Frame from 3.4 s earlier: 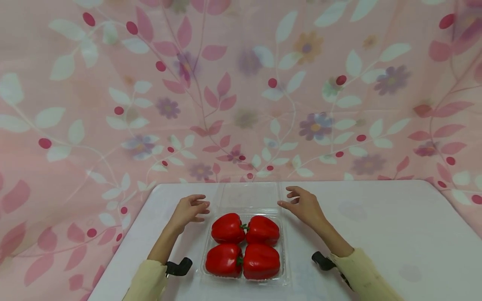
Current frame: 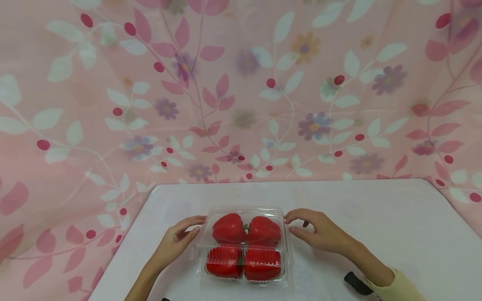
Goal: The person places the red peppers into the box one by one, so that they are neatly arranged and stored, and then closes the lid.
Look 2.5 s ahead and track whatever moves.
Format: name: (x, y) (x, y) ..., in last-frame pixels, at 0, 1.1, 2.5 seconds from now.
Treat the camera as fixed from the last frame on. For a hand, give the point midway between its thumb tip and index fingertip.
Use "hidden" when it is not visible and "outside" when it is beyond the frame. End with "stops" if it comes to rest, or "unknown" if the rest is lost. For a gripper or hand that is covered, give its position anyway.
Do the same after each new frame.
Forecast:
clear plastic hinged box lid: (243, 229) (244, 243) (244, 245)
left hand: (200, 227) (196, 253) (200, 265)
right hand: (286, 228) (285, 256) (284, 262)

